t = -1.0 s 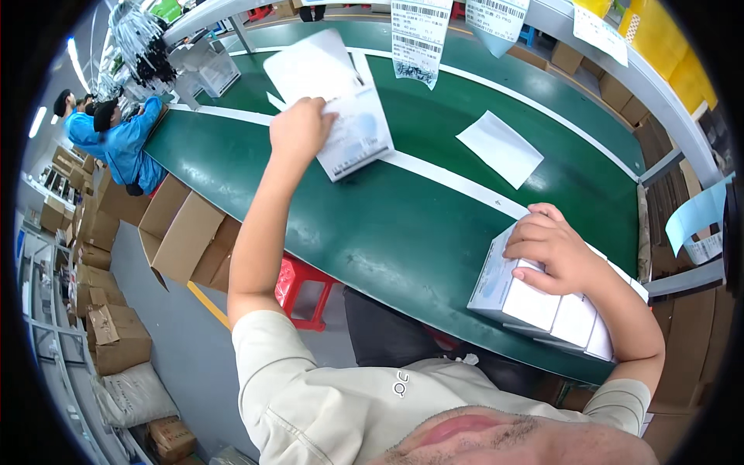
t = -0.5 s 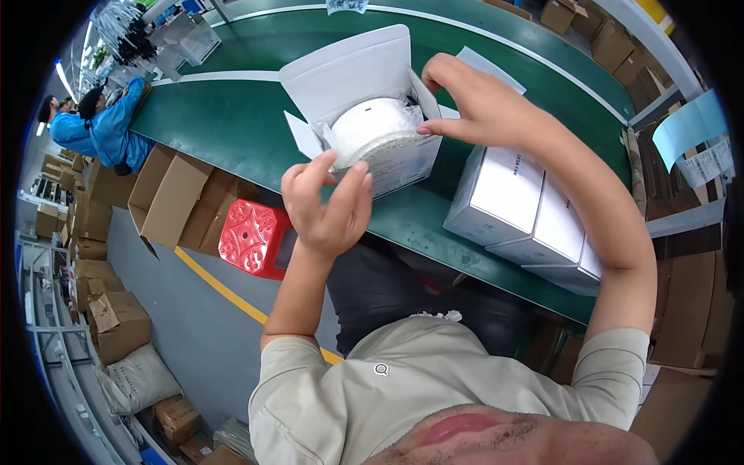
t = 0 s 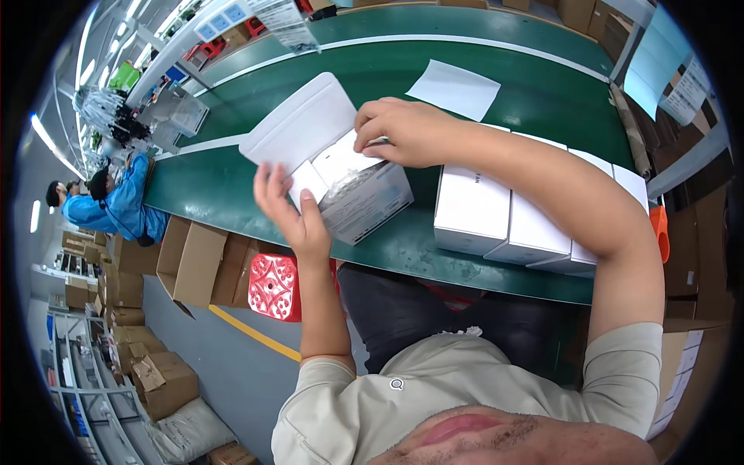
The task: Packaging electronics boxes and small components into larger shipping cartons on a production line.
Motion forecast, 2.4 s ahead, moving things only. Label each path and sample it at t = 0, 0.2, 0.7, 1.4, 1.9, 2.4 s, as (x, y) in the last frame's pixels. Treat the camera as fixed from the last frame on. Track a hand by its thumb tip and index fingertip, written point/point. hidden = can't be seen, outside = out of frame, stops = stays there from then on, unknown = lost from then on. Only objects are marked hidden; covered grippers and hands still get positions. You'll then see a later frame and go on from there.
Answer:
white desk fan box: (345, 180) (350, 178) (355, 187) (355, 191) (388, 169) (395, 170)
left hand: (314, 189)/(288, 166) (296, 196)/(277, 180) (319, 210)/(309, 193) (318, 218)/(318, 194) (350, 134)/(376, 125) (341, 185)/(358, 167)
right hand: (373, 157)/(351, 132) (368, 149)/(353, 113) (362, 181)/(344, 157) (363, 183)/(343, 167) (421, 145)/(422, 120) (633, 219)/(616, 219)

